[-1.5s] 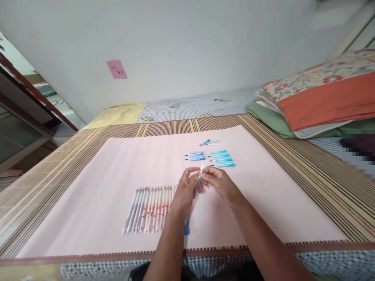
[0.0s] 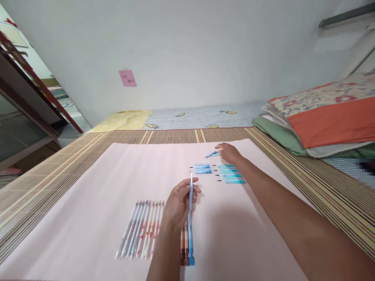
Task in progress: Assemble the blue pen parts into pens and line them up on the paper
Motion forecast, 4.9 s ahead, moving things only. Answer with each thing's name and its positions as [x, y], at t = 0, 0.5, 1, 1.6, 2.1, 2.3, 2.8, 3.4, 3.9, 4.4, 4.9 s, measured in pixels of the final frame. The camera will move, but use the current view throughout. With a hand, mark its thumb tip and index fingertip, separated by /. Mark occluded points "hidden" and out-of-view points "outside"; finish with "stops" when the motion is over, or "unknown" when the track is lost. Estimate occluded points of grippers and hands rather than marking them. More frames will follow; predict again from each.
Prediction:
pale blue pen front barrel with refill: [192, 188] [183, 189] [184, 189] [195, 190] [199, 194] [202, 191] [216, 198] [208, 180] [206, 181] [211, 184] [213, 184]
blue pen upper barrel with clicker: [212, 155] [211, 154] [212, 153] [216, 183] [217, 190] [225, 195] [225, 200] [226, 215] stops
left hand: [193, 184]/[197, 180] [186, 182]/[189, 177] [186, 182]/[190, 177] [199, 185]/[200, 181] [203, 185]/[200, 178] [206, 185]/[202, 178] [227, 194]/[216, 192] [212, 180]/[206, 180] [212, 178]/[207, 182] [213, 180]/[211, 182] [213, 180]/[210, 181]
right hand: [222, 151]/[216, 148] [220, 152]/[215, 150] [213, 156]/[213, 155] [219, 183]/[220, 181] [216, 188]/[215, 185] [219, 191]/[218, 189] [221, 185]/[220, 187] [226, 179]/[220, 177] [221, 178]/[218, 190] [225, 177]/[217, 181] [233, 175]/[221, 176]

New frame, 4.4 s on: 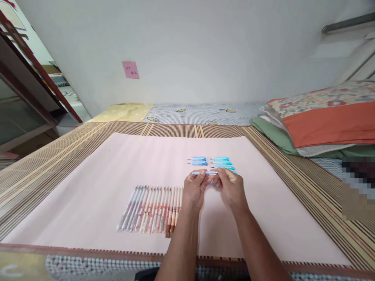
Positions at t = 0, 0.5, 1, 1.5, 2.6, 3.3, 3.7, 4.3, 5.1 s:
pale blue pen front barrel with refill: [205, 173] [207, 173] [207, 172] [208, 172] [193, 166] [194, 168] [196, 169] [199, 171] [203, 172]
blue pen upper barrel with clicker: [215, 184] [215, 184] hidden hidden [221, 169] [224, 171] [222, 172] [227, 171] [234, 171]
left hand: [207, 169]/[205, 171] [207, 169]/[205, 170] [210, 170]/[210, 168] [207, 168]/[210, 169] [185, 166]/[190, 165] [192, 161]/[196, 166] [194, 162]/[197, 168] [203, 167]/[202, 167] [210, 172]/[206, 170]
right hand: [218, 167]/[211, 171] [226, 165]/[216, 166] [224, 167]/[216, 166] [224, 172]/[216, 166] [223, 171]/[220, 169] [218, 173]/[216, 170] [213, 174]/[212, 170] [216, 170]/[216, 170] [216, 167]/[218, 179]

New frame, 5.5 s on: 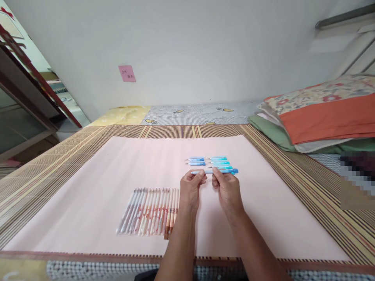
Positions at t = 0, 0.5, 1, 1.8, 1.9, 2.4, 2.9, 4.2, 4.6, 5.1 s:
pale blue pen front barrel with refill: [200, 172] [199, 170] [203, 172] [194, 167] [193, 167] [192, 168] [189, 167] [179, 171] [189, 171] [192, 189]
blue pen upper barrel with clicker: [226, 171] [222, 170] [224, 168] [217, 166] [216, 168] [214, 169] [211, 171] [196, 183] [198, 184] [198, 215]
left hand: [205, 170]/[203, 170] [202, 168]/[199, 169] [210, 173]/[205, 170] [194, 166]/[192, 167] [195, 166]/[192, 167] [193, 165]/[192, 167] [189, 164]/[189, 166] [179, 164]/[178, 166] [191, 166]/[189, 170] [142, 164]/[145, 164]
right hand: [212, 168]/[215, 179] [212, 169]/[211, 169] [216, 167]/[214, 170] [228, 161]/[213, 164] [226, 161]/[211, 166] [225, 163]/[210, 165] [223, 164]/[209, 166] [191, 179]/[188, 181] [192, 181]/[192, 187] [192, 203]/[201, 206]

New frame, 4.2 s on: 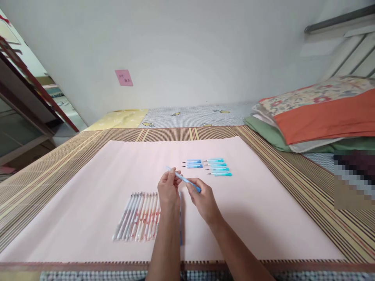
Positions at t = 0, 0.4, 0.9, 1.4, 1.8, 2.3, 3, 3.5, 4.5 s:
pale blue pen front barrel with refill: [176, 174] [185, 174] [189, 192] [184, 204] [187, 204] [184, 205] stops
blue pen upper barrel with clicker: [193, 186] [195, 187] [195, 219] [192, 229] [189, 230] [186, 232] stops
left hand: [175, 167]/[175, 170] [188, 169]/[186, 173] [138, 169]/[141, 168] [145, 170]/[146, 168] [148, 170]/[148, 168] [152, 170]/[154, 168] [158, 170]/[159, 168] [161, 170]/[162, 168] [163, 170]/[164, 168]
right hand: [188, 182]/[185, 184] [189, 184]/[189, 190] [189, 206]/[198, 209] [186, 213]/[195, 217] [187, 215]/[196, 220] [188, 219]/[193, 223] [185, 216]/[191, 222] [202, 168]/[199, 165] [202, 169]/[197, 171]

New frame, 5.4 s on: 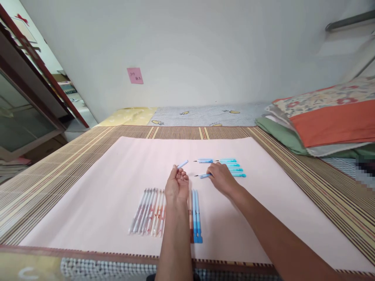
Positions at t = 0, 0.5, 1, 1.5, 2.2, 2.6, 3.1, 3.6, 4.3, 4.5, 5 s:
pale blue pen front barrel: [182, 165] [184, 165] [183, 165] [196, 167] [207, 172] [208, 172] [224, 174] [224, 174] [208, 168] [206, 168] [201, 166]
white pen refill with dark tip: [203, 175] [207, 182] [208, 183] [236, 160] [264, 167] [263, 167] [259, 169] [257, 170] [224, 162] [221, 162] [217, 161]
blue pen upper barrel with clicker: [207, 176] [211, 186] [217, 194] [217, 194] [217, 194] [217, 194] [217, 194] [217, 194] [217, 193] [217, 192] [239, 170]
left hand: [175, 166]/[177, 168] [178, 166]/[179, 168] [178, 167]/[179, 169] [189, 167]/[191, 169] [198, 169]/[199, 171] [200, 167]/[200, 171] [215, 171]/[214, 171] [217, 172]/[215, 172] [201, 171]/[202, 171] [199, 171]/[200, 172] [193, 166]/[192, 170]
right hand: [211, 174]/[208, 177] [216, 176]/[213, 179] [217, 184]/[214, 186] [234, 163]/[234, 164] [236, 169]/[234, 174] [237, 170]/[235, 175] [234, 169]/[228, 174] [236, 167]/[225, 163] [223, 192]/[214, 188] [220, 192]/[216, 192] [239, 173]/[236, 172]

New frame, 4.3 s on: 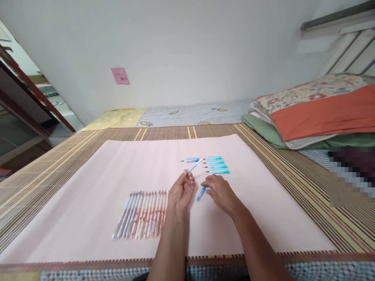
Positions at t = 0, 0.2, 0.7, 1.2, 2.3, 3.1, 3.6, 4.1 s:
pale blue pen front barrel: [191, 169] [190, 169] [184, 167] [175, 163] [177, 161] [174, 161] [187, 163] [189, 164]
white pen refill with dark tip: [197, 164] [195, 164] [190, 163] [179, 156] [179, 155] [175, 155] [190, 157] [191, 158]
blue pen upper barrel with clicker: [202, 192] [202, 191] [220, 169] [209, 181] [175, 176] [173, 177] [188, 180] [191, 181]
left hand: [187, 171]/[187, 171] [185, 171]/[185, 172] [178, 167]/[177, 171] [171, 168]/[171, 167] [175, 164]/[177, 168] [172, 164]/[175, 168] [184, 165]/[187, 170] [186, 165]/[188, 171]
right hand: [209, 190]/[201, 187] [206, 190]/[202, 190] [221, 171]/[220, 170] [213, 183]/[210, 182] [179, 179]/[178, 178] [192, 179]/[191, 182] [197, 173]/[194, 173] [200, 174]/[195, 178]

